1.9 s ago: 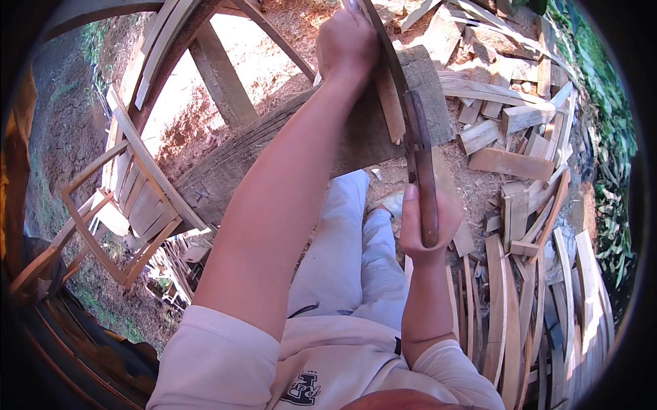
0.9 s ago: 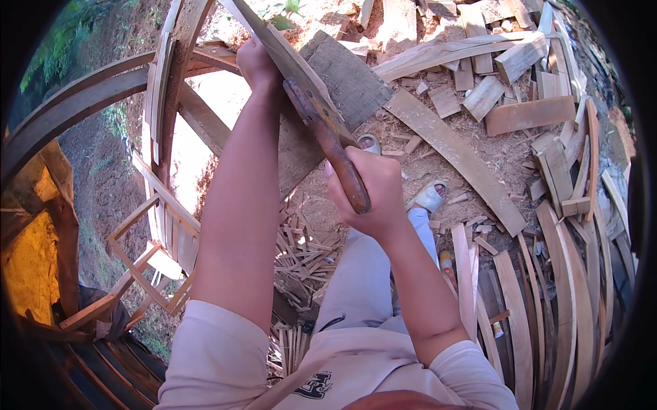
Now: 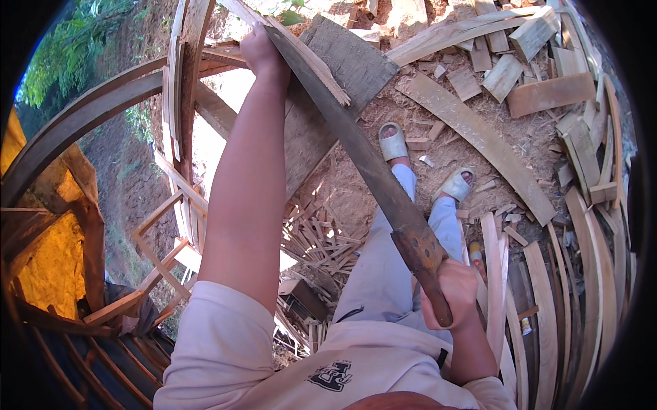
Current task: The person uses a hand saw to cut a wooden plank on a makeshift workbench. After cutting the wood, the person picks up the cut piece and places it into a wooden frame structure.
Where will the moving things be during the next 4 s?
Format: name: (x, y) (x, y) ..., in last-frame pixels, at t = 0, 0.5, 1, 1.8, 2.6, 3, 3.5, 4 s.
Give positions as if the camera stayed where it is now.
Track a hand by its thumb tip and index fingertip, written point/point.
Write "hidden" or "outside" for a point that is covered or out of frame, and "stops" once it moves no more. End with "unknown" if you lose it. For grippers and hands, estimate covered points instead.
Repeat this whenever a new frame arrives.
hand saw with wooden handle: (368, 162) (377, 157) (364, 150) (321, 97) (341, 107) (290, 50) (258, 40) (262, 31)
long narrow wooden strip: (279, 33) (283, 34) (283, 35) (284, 36) (290, 36) (295, 37) (309, 32) (304, 25)
left hand: (254, 24)/(277, 31) (254, 23)/(275, 32) (251, 25)/(278, 31) (265, 26)/(282, 34) (256, 24)/(286, 36) (274, 24)/(297, 39) (278, 15)/(303, 29) (279, 18)/(306, 31)
right hand: (426, 295)/(439, 294) (424, 289)/(435, 288) (418, 282)/(431, 281) (378, 208)/(390, 203) (397, 224)/(406, 224) (340, 143)/(340, 141) (300, 70)/(315, 85) (291, 60)/(310, 70)

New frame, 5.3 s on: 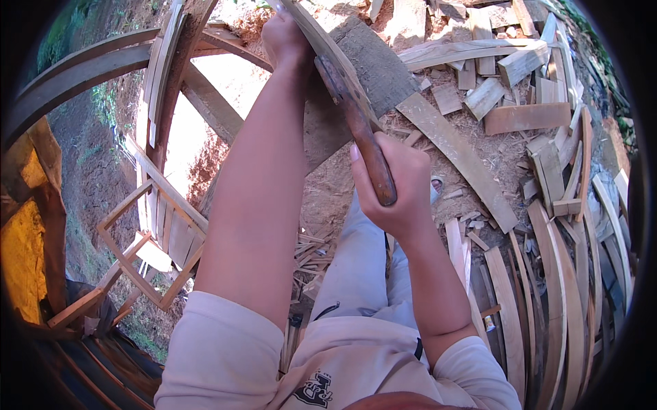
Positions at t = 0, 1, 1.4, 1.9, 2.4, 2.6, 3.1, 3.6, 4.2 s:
hand saw with wooden handle: (328, 59) (367, 138) (370, 148) (369, 148) (371, 151) (367, 144) (350, 94) (352, 104) (407, 156)
left hand: (294, 11)/(301, 20) (268, 6)/(290, 20) (273, 6)/(285, 17) (268, 7)/(288, 22) (267, 7)/(288, 20) (268, 5)/(290, 18) (273, 8)/(291, 16) (277, 9)/(290, 15) (271, 5)/(292, 19)
right hand: (361, 155)/(369, 164) (416, 247)/(428, 246) (419, 259)/(432, 258) (412, 257)/(426, 255) (420, 271)/(434, 269) (409, 266)/(423, 265) (390, 195)/(398, 195) (398, 213)/(408, 212) (443, 269)/(447, 266)

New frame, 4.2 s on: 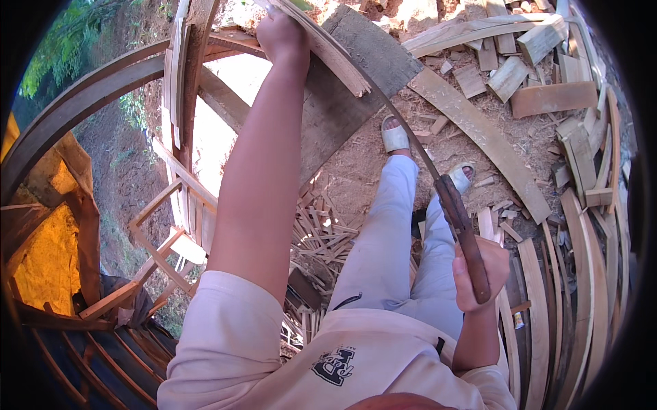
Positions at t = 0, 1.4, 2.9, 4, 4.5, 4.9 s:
hand saw with wooden handle: (416, 143) hidden hidden hidden hidden outside
long narrow wooden strip: (306, 29) hidden outside outside (229, 378) (189, 347)

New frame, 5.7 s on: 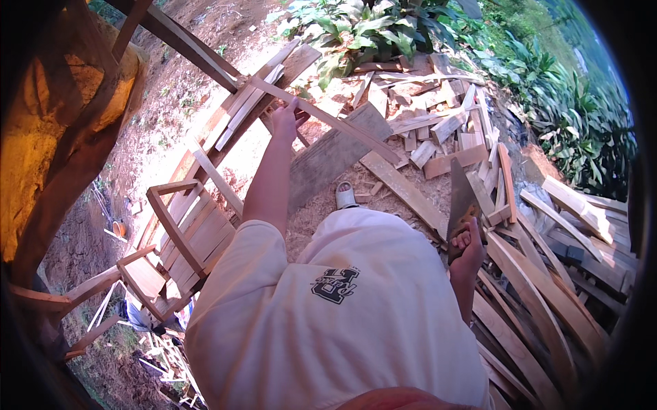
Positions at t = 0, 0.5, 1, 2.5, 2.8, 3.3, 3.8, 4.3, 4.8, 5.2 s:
hand saw with wooden handle: (461, 200) (456, 207) (412, 151) (407, 136) (409, 138) (415, 147) (414, 146) (416, 146) (394, 155) (389, 144)
long narrow wooden strip: (323, 117) (334, 98) (338, 102) (358, 98) (358, 96) (358, 92) (357, 91) (357, 91) (335, 102) (335, 104)
left hand: (295, 98)/(299, 102) (323, 68)/(323, 76) (330, 77)/(325, 81) (353, 95)/(351, 102) (355, 95)/(354, 103) (357, 94)/(355, 100) (356, 95)/(356, 100) (358, 95)/(356, 100) (340, 112)/(336, 113) (334, 105)/(333, 112)
right hand: (475, 219)/(469, 226) (461, 241)/(454, 248) (426, 195)/(422, 202) (426, 175)/(429, 179) (433, 180)/(436, 186) (441, 188)/(441, 195) (438, 189)/(440, 195) (441, 187)/(441, 193) (421, 202)/(429, 203) (417, 190)/(422, 192)

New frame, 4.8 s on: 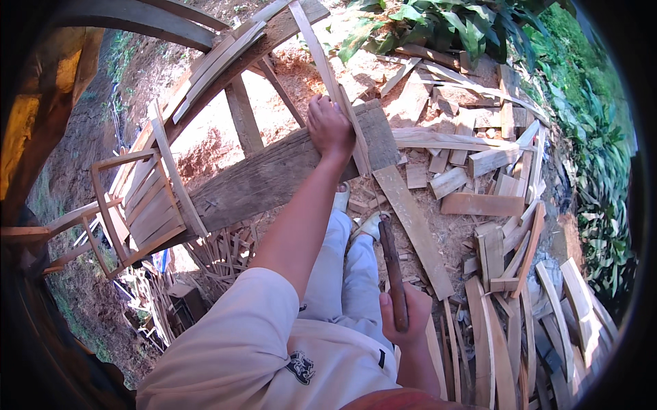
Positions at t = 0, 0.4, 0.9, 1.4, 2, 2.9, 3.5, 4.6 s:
hand saw with wooden handle: (379, 205) (376, 188) (386, 188) (393, 183) (388, 190) (351, 153) (350, 188) (353, 188)
long narrow wooden strip: (333, 87) (335, 88) (342, 94) (352, 101) (349, 113) (324, 85) stops
left hand: (336, 103)/(330, 103) (331, 91)/(331, 100) (334, 85)/(336, 96) (339, 84)/(340, 96) (329, 79)/(327, 92) (320, 79)/(322, 90) stops
right hand: (382, 296)/(392, 303) (383, 280)/(390, 286) (399, 274)/(399, 282) (394, 270)/(394, 271) (393, 264)/(393, 264) (361, 239)/(372, 240) (370, 274)/(382, 275) (371, 272)/(384, 270)

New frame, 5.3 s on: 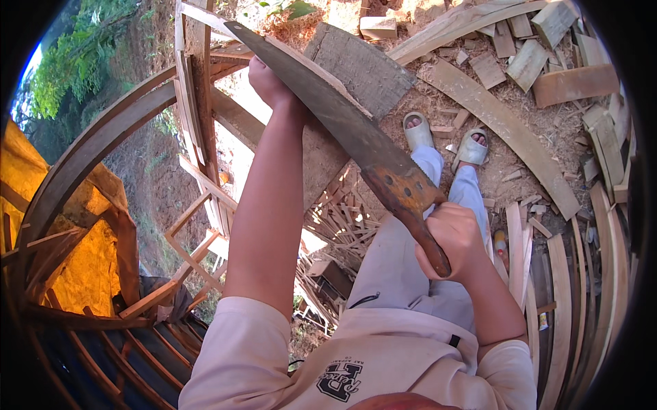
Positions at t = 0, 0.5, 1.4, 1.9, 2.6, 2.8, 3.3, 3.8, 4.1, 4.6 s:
hand saw with wooden handle: (347, 128) (306, 92) (315, 90) (362, 137) (365, 131) (307, 84) (307, 91) (360, 136) (382, 149) (366, 149)
left hand: (265, 47)/(283, 53) (269, 49)/(286, 52) (270, 50)/(288, 51) (269, 48)/(290, 59) (271, 49)/(293, 59) (276, 49)/(295, 57) (276, 54)/(291, 60) (271, 50)/(292, 62) (265, 50)/(289, 60) (271, 54)/(291, 66)
right hand: (422, 243)/(435, 240) (390, 207)/(404, 202) (389, 199)/(401, 195) (435, 258)/(446, 257) (433, 242)/(447, 244) (392, 199)/(400, 196) (370, 194)/(385, 191) (426, 248)/(440, 249) (445, 268)/(457, 270) (453, 268)/(467, 267)

